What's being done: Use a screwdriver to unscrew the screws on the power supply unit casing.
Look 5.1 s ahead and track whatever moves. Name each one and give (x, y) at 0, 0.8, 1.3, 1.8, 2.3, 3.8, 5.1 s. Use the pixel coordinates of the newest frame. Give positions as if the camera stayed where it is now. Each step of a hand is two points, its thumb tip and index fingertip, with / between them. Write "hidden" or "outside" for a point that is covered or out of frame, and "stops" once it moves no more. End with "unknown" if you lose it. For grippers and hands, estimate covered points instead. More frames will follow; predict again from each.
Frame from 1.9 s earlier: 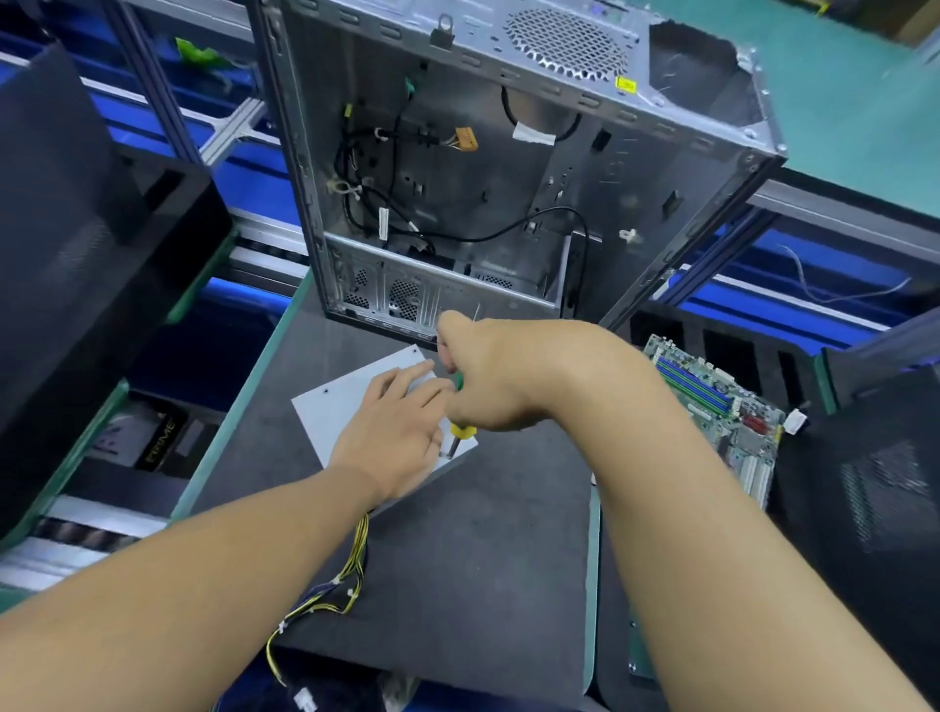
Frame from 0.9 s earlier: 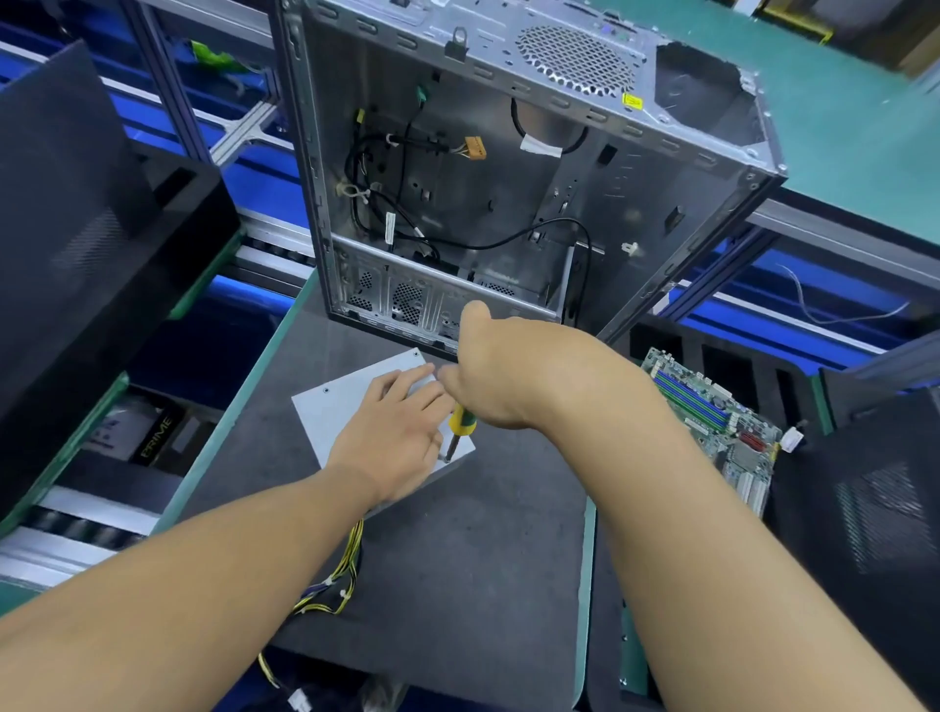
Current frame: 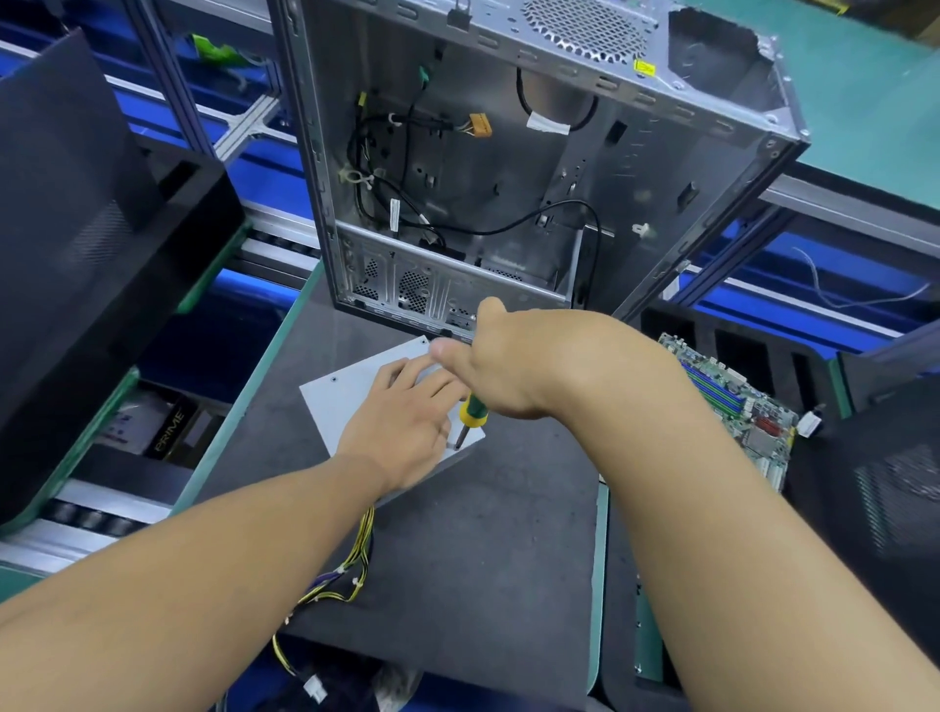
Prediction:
right hand: (472, 363)/(481, 377) (483, 374)/(491, 337) (470, 374)/(483, 345) (479, 381)/(482, 347) (480, 375)/(488, 349) (481, 364)/(482, 356) (473, 370)/(480, 354)

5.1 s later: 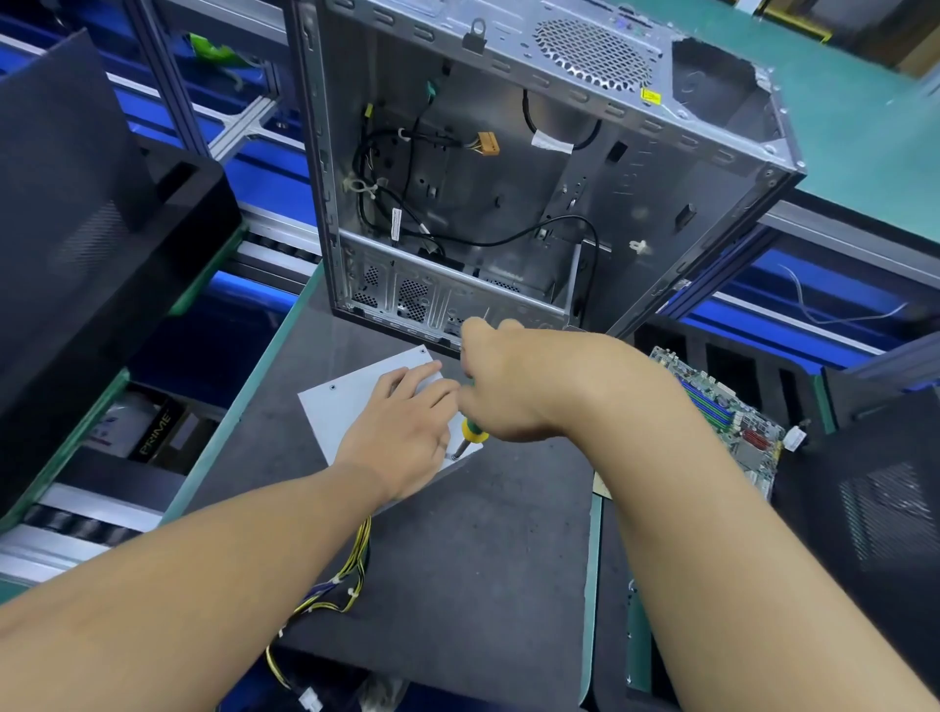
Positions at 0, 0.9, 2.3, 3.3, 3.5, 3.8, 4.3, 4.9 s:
green and yellow screwdriver: (474, 429) (477, 419) (484, 417) (522, 358) (515, 342) (492, 462) (486, 474) (486, 474)
left hand: (433, 428)/(445, 423) (435, 430)/(454, 431) (446, 466)/(444, 446) (456, 416)/(440, 426) (453, 413)/(439, 421) (451, 415)/(441, 419) (451, 418)/(443, 417) (456, 429)/(458, 423)
right hand: (478, 383)/(484, 368) (489, 379)/(490, 359) (498, 380)/(478, 361) (548, 303)/(547, 304) (543, 315)/(546, 314) (503, 458)/(494, 453) (463, 389)/(453, 392) (469, 431)/(468, 417)

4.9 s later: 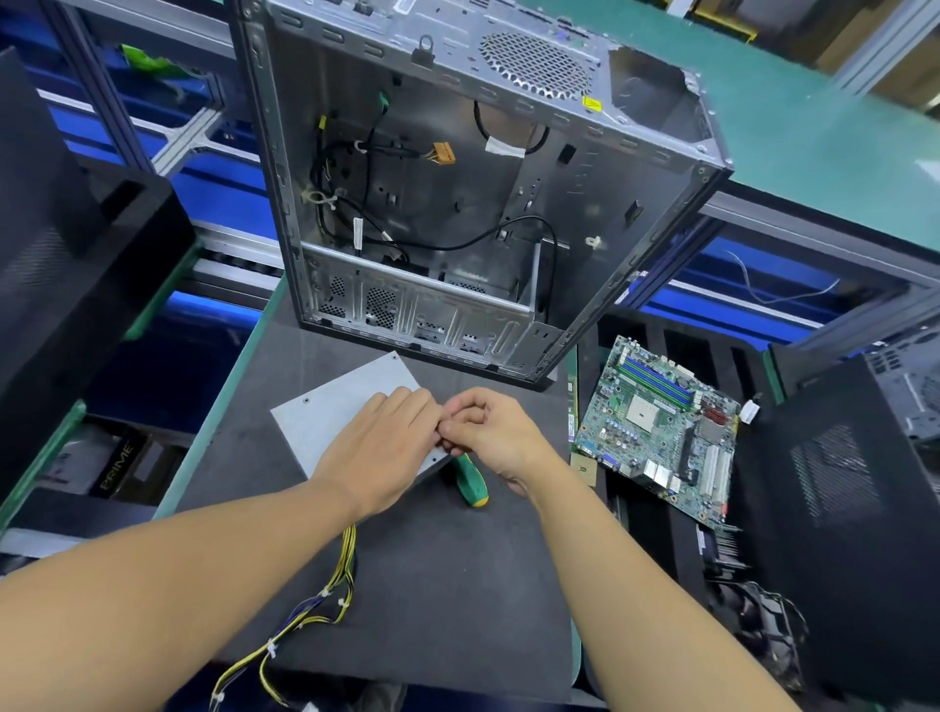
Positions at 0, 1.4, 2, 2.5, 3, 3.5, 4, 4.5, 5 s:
green and yellow screwdriver: (467, 473) (467, 473) (465, 457) (459, 463) (452, 455) (445, 455) (443, 459) (452, 472) (454, 469)
gray power supply unit with cables: (364, 433) (363, 431) (366, 430) (368, 435) (359, 463) (352, 453) (349, 454) (359, 428) (363, 412)
left hand: (433, 430)/(435, 424) (445, 455)/(455, 441) (443, 460)/(451, 429) (432, 480)/(421, 369) (378, 530)/(440, 432) (358, 524)/(439, 442) (330, 517)/(425, 427) (369, 430)/(432, 375) (384, 396)/(429, 359)
right hand: (446, 432)/(445, 418) (573, 457)/(558, 463) (463, 490)/(476, 466) (452, 493)/(472, 465) (450, 492)/(473, 458) (433, 496)/(468, 468) (434, 504)/(465, 470) (437, 500)/(466, 470) (443, 495)/(468, 468)

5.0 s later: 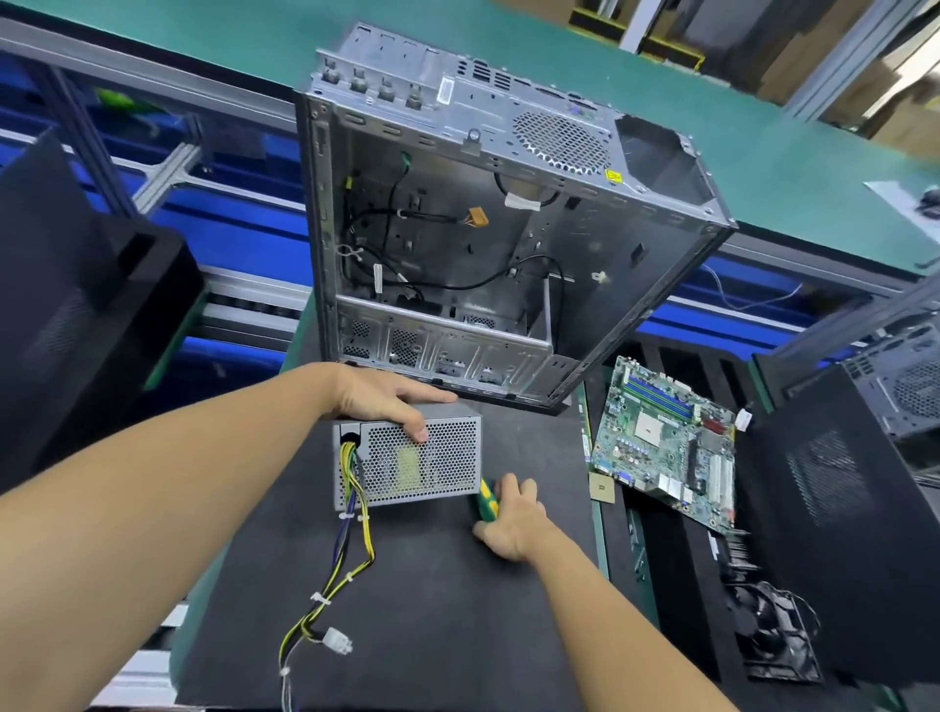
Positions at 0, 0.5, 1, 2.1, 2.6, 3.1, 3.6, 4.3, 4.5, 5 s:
green and yellow screwdriver: (486, 499) (479, 483) (477, 482) (480, 478) (479, 477) hidden hidden (477, 471) stops
gray power supply unit with cables: (407, 454) (399, 423) (403, 409) (383, 458) (387, 448) (428, 474) (434, 481) (404, 525) (402, 525) (402, 532)
left hand: (428, 438)/(462, 398) (421, 406)/(447, 394) (440, 457)/(476, 384) (342, 501)/(366, 380) (435, 496)/(450, 378) (462, 499)/(475, 432) (394, 523)/(400, 453) (351, 574)/(390, 468) (346, 571)/(383, 464) (401, 581)/(432, 450)
right hand: (474, 524)/(495, 495) (479, 522)/(495, 496) (477, 522)/(495, 495) (484, 515)/(495, 497) (487, 515)/(498, 496) (483, 504)/(500, 479) (476, 511)/(493, 489) (481, 510)/(496, 497) (482, 511)/(494, 496) (475, 496)/(495, 494)

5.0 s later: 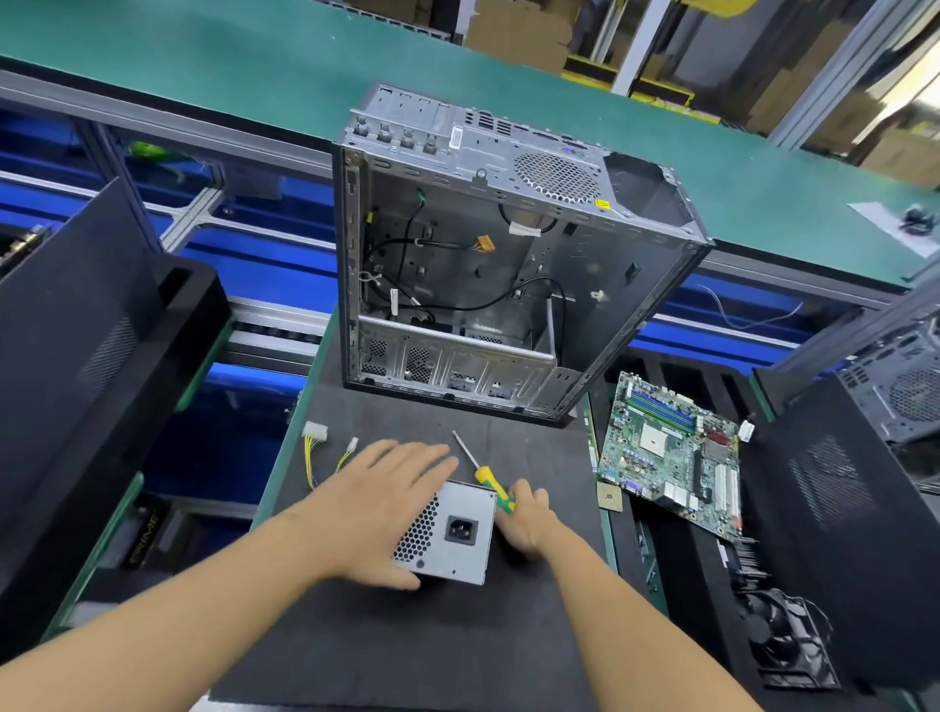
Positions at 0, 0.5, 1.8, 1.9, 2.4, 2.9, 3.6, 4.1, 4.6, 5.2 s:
green and yellow screwdriver: (492, 483) (506, 501) (552, 384) (546, 390) (569, 400) (581, 410) (535, 378) (516, 378) (474, 388) (475, 386)
gray power supply unit with cables: (421, 529) (435, 483) stops
left hand: (421, 574)/(448, 453) (447, 524)/(463, 436) (441, 457)/(451, 434) (443, 462)/(452, 435) (440, 458)/(443, 437) (408, 450)/(429, 432) (408, 435)/(420, 437) (427, 439)/(427, 440) stops
right hand: (488, 505)/(507, 503) (490, 506)/(508, 500) (545, 356)/(574, 376) (536, 364)/(566, 382) (569, 371)/(595, 390) (587, 382)/(600, 398) (539, 344)/(556, 364) (515, 348)/(536, 366) (439, 373)/(486, 365) (450, 371)/(473, 396)

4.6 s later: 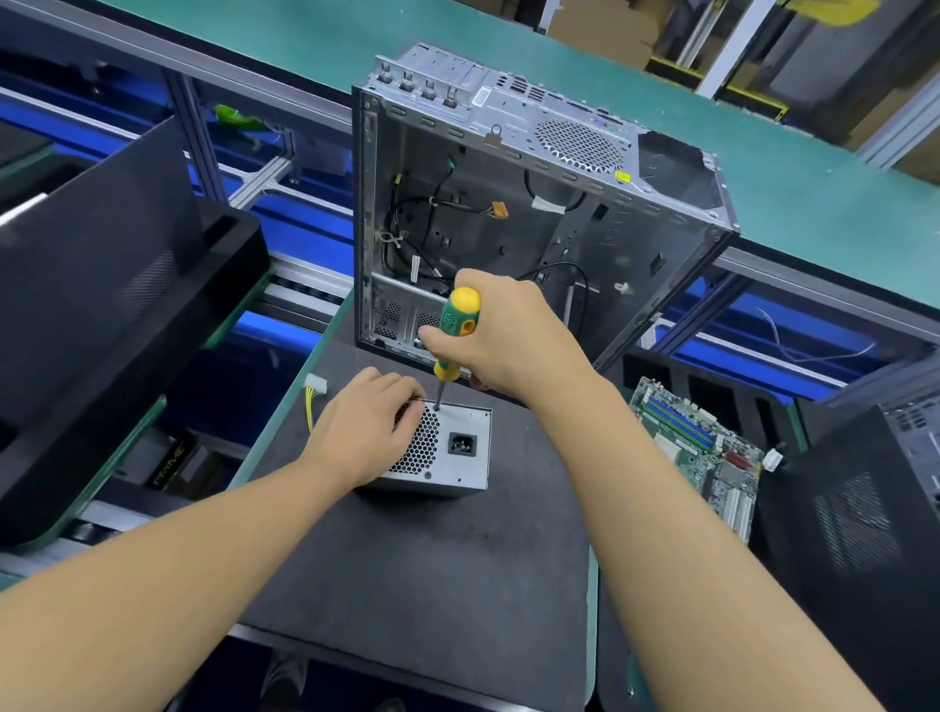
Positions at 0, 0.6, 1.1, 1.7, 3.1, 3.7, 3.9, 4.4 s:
green and yellow screwdriver: (454, 344) (457, 343) (465, 343) (445, 370) (455, 367) stops
right hand: (422, 324)/(468, 321) (432, 323)/(455, 353) (449, 319)/(484, 325) (393, 336)/(440, 344) (452, 327)/(473, 308) (442, 320)/(467, 308) (434, 281)/(480, 297) (437, 290)/(484, 298)

